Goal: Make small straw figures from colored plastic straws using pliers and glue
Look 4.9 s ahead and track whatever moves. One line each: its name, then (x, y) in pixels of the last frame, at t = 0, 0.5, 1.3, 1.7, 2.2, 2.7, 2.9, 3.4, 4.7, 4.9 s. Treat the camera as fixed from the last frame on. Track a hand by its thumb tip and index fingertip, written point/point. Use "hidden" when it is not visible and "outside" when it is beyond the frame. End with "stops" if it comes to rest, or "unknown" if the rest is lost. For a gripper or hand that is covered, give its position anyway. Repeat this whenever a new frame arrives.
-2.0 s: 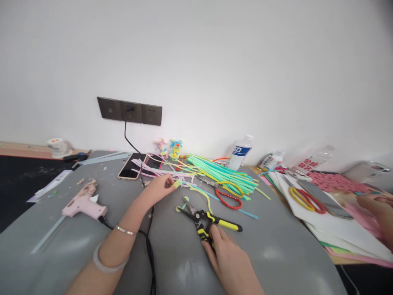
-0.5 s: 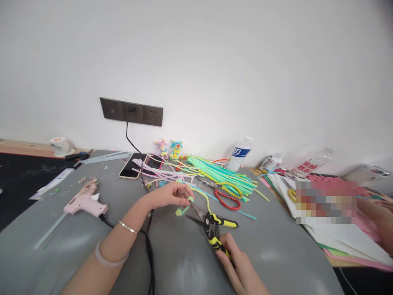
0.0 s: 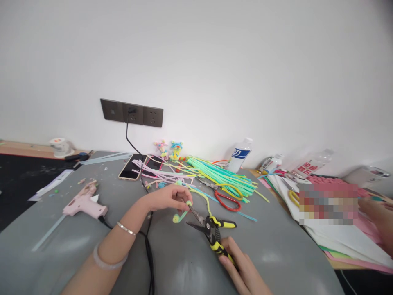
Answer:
black and yellow pliers: (212, 231) (215, 223) (210, 215) (210, 216) (210, 216) (210, 216) (210, 216) (208, 213) stops
green stem with coiled ends: (183, 214) (184, 205) (181, 201) (183, 206) (181, 204) stops
teal green straw: hidden hidden hidden hidden hidden hidden hidden hidden (215, 164) (245, 155)
left hand: (192, 210)/(190, 206) (190, 201)/(184, 199) (189, 196)/(185, 192) (190, 202)/(190, 198) (188, 200)/(187, 198) (185, 192)/(184, 199) (183, 186)/(186, 191) (181, 184)/(182, 186) (178, 178)/(178, 185) (177, 175)/(177, 178)
right hand: (220, 255)/(220, 262) (220, 248)/(220, 253) (213, 230)/(218, 236) (213, 230)/(219, 236) (213, 230)/(219, 236) (213, 230)/(219, 236) (215, 231)/(217, 234) (227, 185)/(224, 186) (223, 162)/(220, 162) (233, 159)/(224, 156)

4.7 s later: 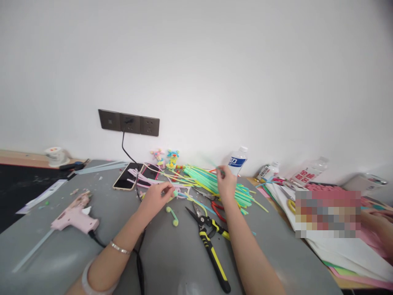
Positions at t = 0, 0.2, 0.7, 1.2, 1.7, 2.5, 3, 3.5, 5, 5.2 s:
teal green straw: (212, 173) (240, 165) (175, 180) (176, 162) (188, 163) (176, 174) (183, 166) (183, 169) (186, 189) (177, 183)
left hand: (174, 188)/(173, 196) (173, 185)/(173, 188) (167, 178)/(171, 178) (159, 172)/(163, 169) (178, 187)/(180, 182) (165, 179)/(165, 177) (174, 183)/(177, 186) (184, 191)/(185, 196) (181, 198)/(179, 205) (178, 192)/(178, 198)
right hand: (220, 171)/(217, 171) (229, 169)/(221, 166) (184, 183)/(183, 185) (187, 183)/(184, 186) (185, 182)/(184, 183) (189, 183)/(184, 190) (187, 182)/(183, 183) (183, 183)/(183, 187) (204, 174)/(202, 178) (219, 181)/(218, 183)

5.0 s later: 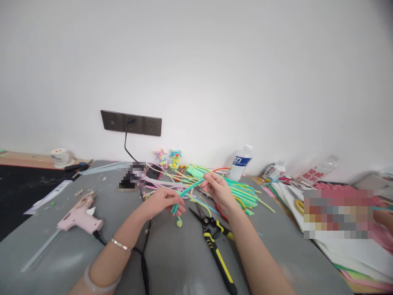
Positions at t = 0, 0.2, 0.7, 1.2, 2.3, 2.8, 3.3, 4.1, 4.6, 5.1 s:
teal green straw: (190, 189) (180, 183) (180, 183) (180, 180) (187, 179) (186, 178) (178, 176) (186, 190) (191, 185) (192, 184)
red and yellow scissors: (221, 208) (221, 208) (223, 205) hidden (213, 206) (213, 205) (234, 193) (229, 208) stops
left hand: (184, 198)/(182, 205) (182, 192)/(181, 198) (183, 192)/(182, 196) (182, 190)/(182, 192) (181, 191)/(182, 194) (180, 191)/(182, 195) (180, 187)/(176, 188) (186, 194)/(180, 198) (182, 192)/(179, 194) (181, 191)/(179, 192)
right hand: (208, 174)/(206, 178) (223, 180)/(222, 182) (226, 207)/(227, 203) unknown

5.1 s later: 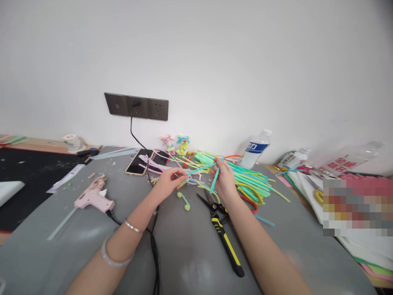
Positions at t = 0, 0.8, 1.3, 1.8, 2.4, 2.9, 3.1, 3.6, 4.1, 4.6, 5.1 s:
teal green straw: (200, 170) (202, 161) (205, 167) (203, 169) (201, 173) (198, 172) (198, 172) (198, 171) (202, 179) (197, 182) (201, 173)
left hand: (188, 177)/(186, 178) (190, 177)/(186, 178) (193, 182)/(191, 185) (196, 185)/(189, 189) (193, 178)/(187, 182) (195, 182)/(186, 185) (194, 179)/(186, 187) (193, 182)/(187, 188) (190, 172)/(185, 179) (186, 169)/(183, 176) (189, 171)/(187, 171)
right hand: (217, 156)/(216, 163) (207, 165)/(207, 160) (197, 172)/(195, 174) (193, 179)/(192, 179) (194, 175)/(195, 175) (194, 176)/(193, 174) (194, 177)/(191, 176) (192, 178)/(192, 176) (191, 178)/(194, 179) (188, 181)/(189, 180) (194, 174)/(192, 173)

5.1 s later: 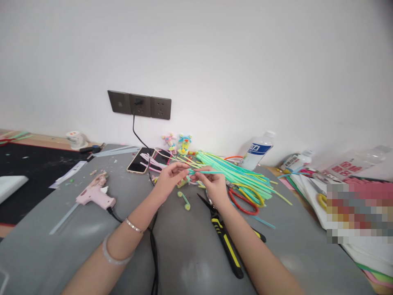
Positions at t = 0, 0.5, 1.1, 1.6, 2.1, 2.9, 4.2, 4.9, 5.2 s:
teal green straw: (203, 173) (203, 170) (202, 170) (198, 171) (195, 178) stops
left hand: (190, 171)/(189, 171) (191, 176)/(192, 173) (193, 178)/(193, 172) (194, 183)/(191, 180) (196, 186)/(193, 189) (194, 178)/(186, 182) (189, 170)/(185, 175) (192, 177)/(190, 177) (193, 181)/(191, 177)
right hand: (195, 173)/(193, 173) (198, 172)/(195, 175) (197, 171)/(196, 177) (195, 172)/(194, 175) (192, 180)/(194, 184) (193, 177)/(193, 178) (193, 174)/(191, 176) (198, 170)/(199, 174) (196, 172)/(199, 175)

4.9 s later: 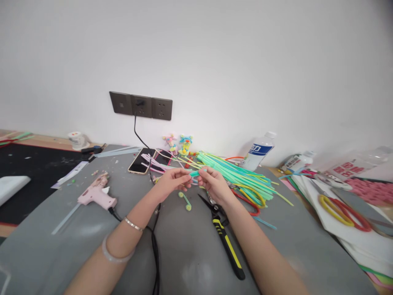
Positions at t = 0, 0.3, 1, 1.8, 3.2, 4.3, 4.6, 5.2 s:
teal green straw: (195, 174) (194, 177) (194, 179) (192, 183) (189, 177) (187, 185) (187, 184) (193, 180)
left hand: (193, 177)/(191, 177) (194, 182)/(192, 178) (195, 179)/(196, 180) (196, 187)/(192, 189) (192, 173)/(186, 177) (194, 180)/(187, 186) stops
right hand: (199, 170)/(200, 174) (197, 173)/(200, 175) (197, 174)/(198, 176) (194, 176)/(195, 178) (192, 177)/(194, 182) (189, 184)/(189, 177) (190, 183)/(190, 179) (192, 183)/(193, 180)

